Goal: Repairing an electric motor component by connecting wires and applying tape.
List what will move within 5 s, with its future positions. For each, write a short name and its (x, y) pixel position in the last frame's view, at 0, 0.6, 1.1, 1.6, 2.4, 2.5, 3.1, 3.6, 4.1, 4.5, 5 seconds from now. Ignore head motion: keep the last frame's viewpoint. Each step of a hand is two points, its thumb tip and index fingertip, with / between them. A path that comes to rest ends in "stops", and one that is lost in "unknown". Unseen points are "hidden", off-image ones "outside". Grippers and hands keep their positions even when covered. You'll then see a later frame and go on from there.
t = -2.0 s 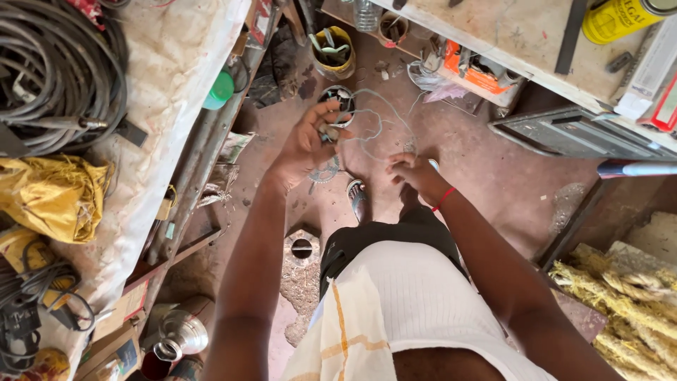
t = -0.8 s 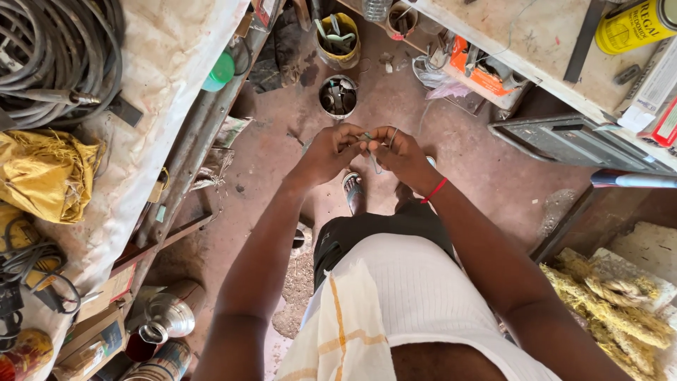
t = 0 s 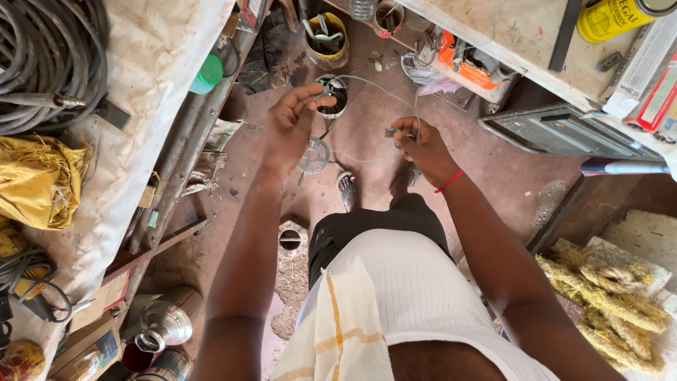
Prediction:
thin light-blue wire: (387, 92) (392, 54) (392, 47) (475, 65) (437, 106) (433, 101) (410, 85) (405, 105) (366, 108) (434, 82) (428, 71)
left hand: (314, 103)/(321, 88) (306, 97)/(315, 78) (314, 78)/(322, 66) (340, 72)/(346, 66) (411, 134)/(434, 146) (434, 145)/(451, 120) (370, 98)/(355, 123) (438, 98)/(429, 34) (284, 55)/(281, 67) (343, 121)/(346, 116) (377, 141)/(366, 122)
right hand: (395, 133)/(394, 130) (485, 59)/(468, 71) (610, 50)/(569, 95) outside (470, 15)/(461, 24) (426, 33)/(421, 33) (458, 93)/(453, 48) (415, 126)/(387, 111) (452, 144)/(448, 142) (471, 77)/(479, 68) outside

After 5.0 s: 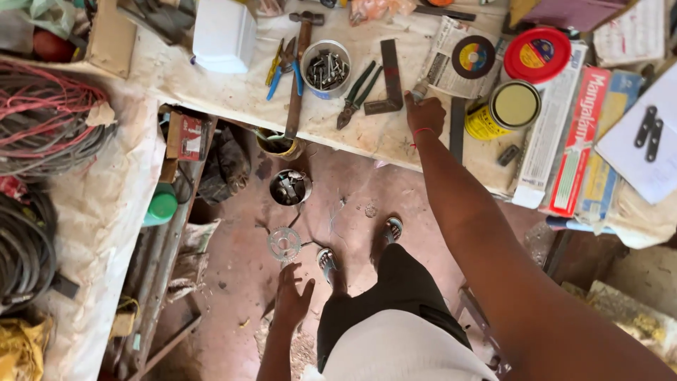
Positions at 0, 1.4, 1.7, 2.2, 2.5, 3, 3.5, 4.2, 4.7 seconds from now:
thin light-blue wire: (354, 190) outside outside outside outside outside outside outside outside
small off-white wound spool: (421, 90) outside outside outside outside outside outside outside outside
left hand: (313, 283)/(300, 264) outside/(277, 361) outside/(275, 371) outside outside outside outside outside outside
right hand: (406, 92)/(421, 105) (311, 373)/(301, 356) outside outside outside outside outside outside outside

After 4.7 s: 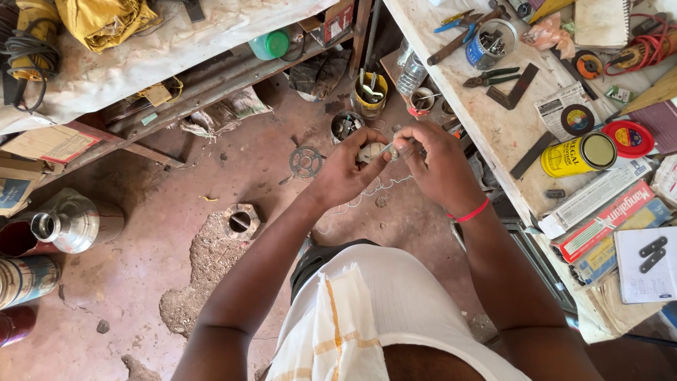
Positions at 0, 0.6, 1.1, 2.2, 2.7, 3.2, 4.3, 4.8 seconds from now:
thin light-blue wire: (387, 175) (394, 170) (382, 170) (394, 158) (379, 159) (377, 158) (388, 162) (401, 164)
small off-white wound spool: (373, 153) (380, 154) (372, 144) (378, 142) (371, 139) (373, 136) (384, 147) (394, 148)
left hand: (390, 158)/(382, 145) (392, 161)/(388, 145) (383, 150)/(374, 133) (388, 158)/(385, 132) (370, 149)/(375, 124) (366, 146)/(374, 121) (380, 158)/(395, 135) (393, 162)/(405, 137)
right hand: (395, 143)/(399, 138) (399, 132)/(395, 139) (386, 148)/(383, 145) (395, 124)/(392, 131) (389, 158)/(388, 157) (378, 177)/(377, 177) (395, 177)/(394, 177) (415, 173)/(414, 172)

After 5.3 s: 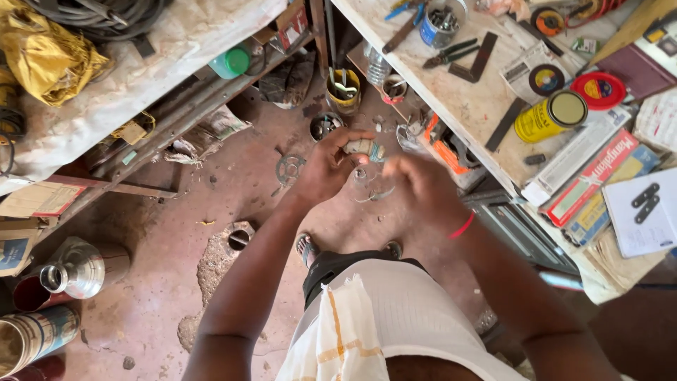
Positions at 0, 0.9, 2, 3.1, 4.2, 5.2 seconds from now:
thin light-blue wire: (374, 164) (399, 171) (387, 154) (377, 146) (359, 145) (357, 143)
small off-white wound spool: (364, 149) (387, 157) (374, 150) (367, 140) (350, 142) (346, 138)
left hand: (368, 160)/(372, 136) (393, 168)/(394, 144) (375, 161)/(385, 139) (368, 152)/(374, 128) (343, 151)/(357, 131) (348, 149)/(353, 125)
right hand: (390, 169)/(391, 171) (410, 195)/(407, 194) (398, 129)/(398, 131) (388, 153)/(380, 144) (366, 150)/(368, 152) (363, 135)/(368, 141)

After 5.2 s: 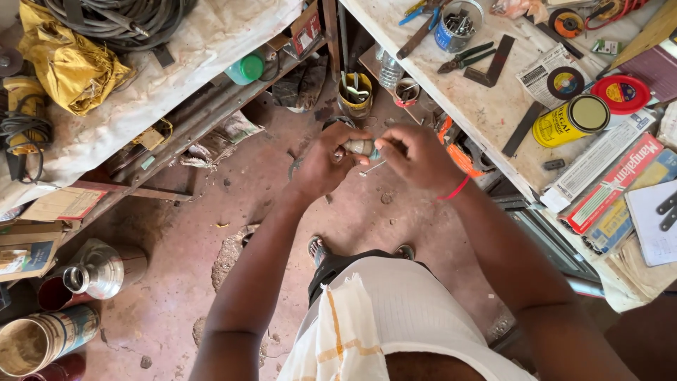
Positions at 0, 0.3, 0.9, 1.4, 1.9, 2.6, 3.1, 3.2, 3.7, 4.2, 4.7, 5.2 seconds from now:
thin light-blue wire: (374, 153) (380, 154) (372, 159) (359, 147) (367, 159) (362, 159) (353, 149) (355, 152) (349, 135) (357, 152) (345, 136) (346, 158)
small off-white wound spool: (363, 148) (368, 150) (360, 155) (348, 146) (356, 154) (350, 154) (340, 146) (342, 150) (336, 133) (343, 147) (333, 134) (335, 153)
left hand: (365, 159)/(370, 136) (371, 164)/(374, 136) (361, 170)/(368, 145) (349, 158)/(354, 134) (357, 166)/(359, 140) (351, 165)/(355, 142) (341, 158)/(343, 133) (345, 162)/(346, 136) (341, 145)/(336, 119) (346, 160)/(348, 135) (333, 145)/(329, 123) (336, 164)/(341, 140)
right hand: (380, 145)/(385, 152) (369, 147)/(374, 144) (374, 138)/(378, 141) (361, 175)/(361, 181) (361, 155)/(359, 153) (368, 145)/(370, 146) (360, 168)/(361, 178) (365, 145)/(366, 153) (353, 172)/(353, 183) (362, 140)/(361, 146) (353, 152)/(354, 161) (351, 148)/(354, 152)

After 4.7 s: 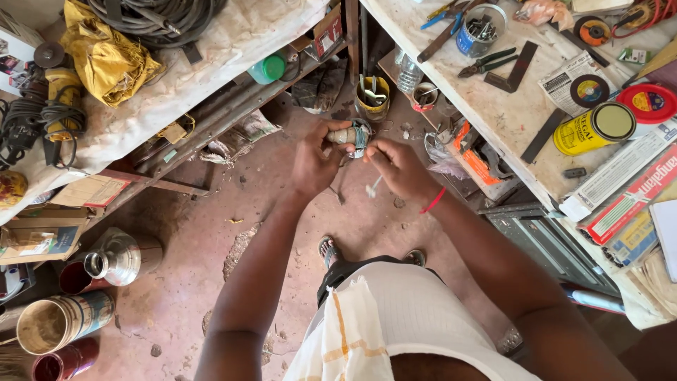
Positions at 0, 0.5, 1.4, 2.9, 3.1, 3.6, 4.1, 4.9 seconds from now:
thin light-blue wire: (361, 138) (361, 160) (359, 137) (361, 176) (364, 182) (357, 155) (367, 150) (390, 127)
small off-white wound spool: (349, 135) (351, 154) (346, 136) (351, 168) (358, 174) (351, 155) (356, 152) (379, 132)
left hand: (349, 146)/(346, 124) (351, 165)/(358, 141) (342, 148)/(348, 125) (350, 177)/(361, 156) (355, 183)/(366, 162) (345, 163)/(347, 141) (362, 163)/(351, 143) (382, 142)/(381, 121)
right hand: (368, 154)/(368, 162) (367, 149)/(369, 154) (371, 160)/(370, 169) (374, 170)/(370, 166) (373, 174)/(374, 164) (367, 168)/(365, 147) (373, 173)/(376, 139) (389, 128)/(391, 112)

